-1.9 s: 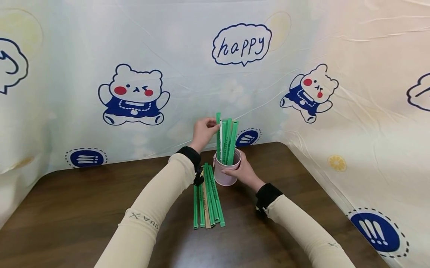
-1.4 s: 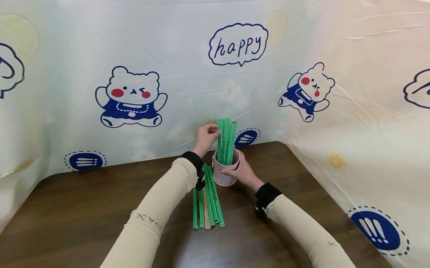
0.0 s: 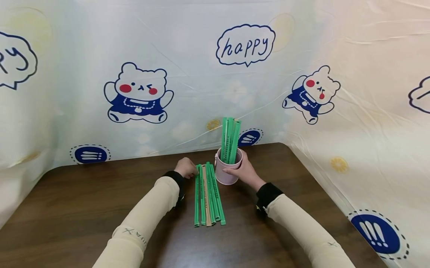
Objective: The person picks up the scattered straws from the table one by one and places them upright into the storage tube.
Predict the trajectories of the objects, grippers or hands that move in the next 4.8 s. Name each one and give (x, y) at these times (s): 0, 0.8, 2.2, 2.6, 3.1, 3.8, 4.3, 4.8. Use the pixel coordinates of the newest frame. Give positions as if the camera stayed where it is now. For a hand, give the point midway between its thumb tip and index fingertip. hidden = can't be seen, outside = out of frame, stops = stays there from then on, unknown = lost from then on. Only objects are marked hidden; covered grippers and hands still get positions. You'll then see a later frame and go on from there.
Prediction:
green wrapped straw: (197, 196) (187, 193) (218, 118) (225, 133) (227, 140) stops
left hand: (190, 174) (189, 171) (208, 94) (220, 111) (222, 125) (219, 125) (221, 127) (221, 132)

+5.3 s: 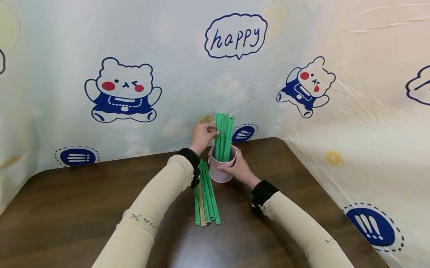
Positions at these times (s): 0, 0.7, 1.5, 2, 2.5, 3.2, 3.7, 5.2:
green wrapped straw: (196, 194) (196, 194) (196, 194) (187, 195) (179, 193) (191, 140) (215, 128) (217, 140)
left hand: (212, 129) (195, 139) (186, 172) (183, 173) (180, 170) (186, 116) (206, 106) (210, 129)

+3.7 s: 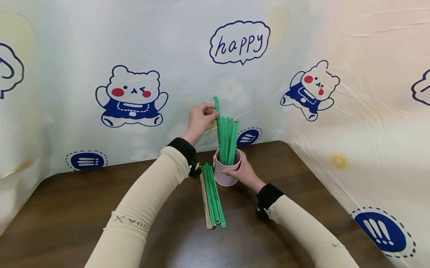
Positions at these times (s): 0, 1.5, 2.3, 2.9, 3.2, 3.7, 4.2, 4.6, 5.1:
green wrapped straw: (220, 131) (222, 143) hidden hidden hidden hidden hidden hidden hidden
brown wrapped straw: (204, 197) (204, 197) (204, 197) (204, 197) (204, 197) (202, 198) (192, 196) (193, 170) (217, 118)
left hand: (211, 110) (215, 132) (199, 143) (192, 170) (192, 174) (192, 175) (188, 174) (189, 143) (206, 95)

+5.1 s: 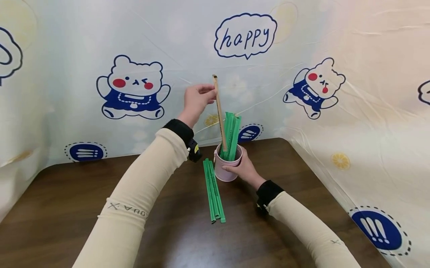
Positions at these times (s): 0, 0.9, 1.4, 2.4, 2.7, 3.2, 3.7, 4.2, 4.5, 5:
brown wrapped straw: (220, 113) (223, 138) stops
green wrapped straw: (208, 191) (208, 191) (208, 191) (208, 191) (208, 191) (209, 192) (190, 188) (194, 141) (212, 108) (230, 126)
left hand: (210, 90) (218, 125) (217, 125) (198, 168) (197, 168) (197, 170) (191, 165) (192, 113) (203, 81) (227, 105)

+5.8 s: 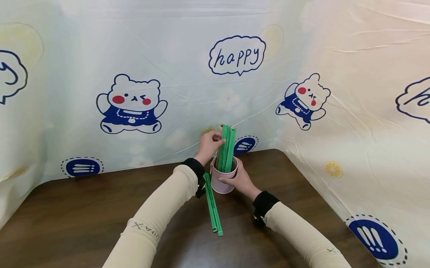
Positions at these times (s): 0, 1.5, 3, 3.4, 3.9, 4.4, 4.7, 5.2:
green wrapped straw: (210, 203) (209, 200) (193, 152) (213, 122) (222, 142) (220, 148) (221, 148) hidden
left hand: (218, 138) (197, 179) (192, 127) (207, 99) (217, 126) (214, 135) (213, 136) (199, 146)

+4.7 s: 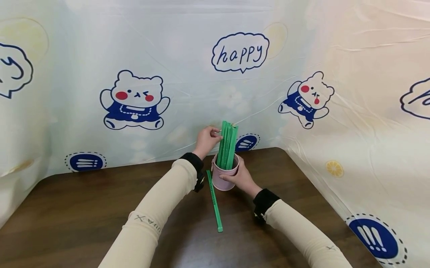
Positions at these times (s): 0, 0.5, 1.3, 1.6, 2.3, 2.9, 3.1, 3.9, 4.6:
green wrapped straw: (214, 201) (214, 201) (215, 200) (206, 200) (206, 166) (206, 128) (216, 115) (223, 144) (223, 146)
left hand: (215, 134) (201, 143) (202, 177) (201, 176) unknown

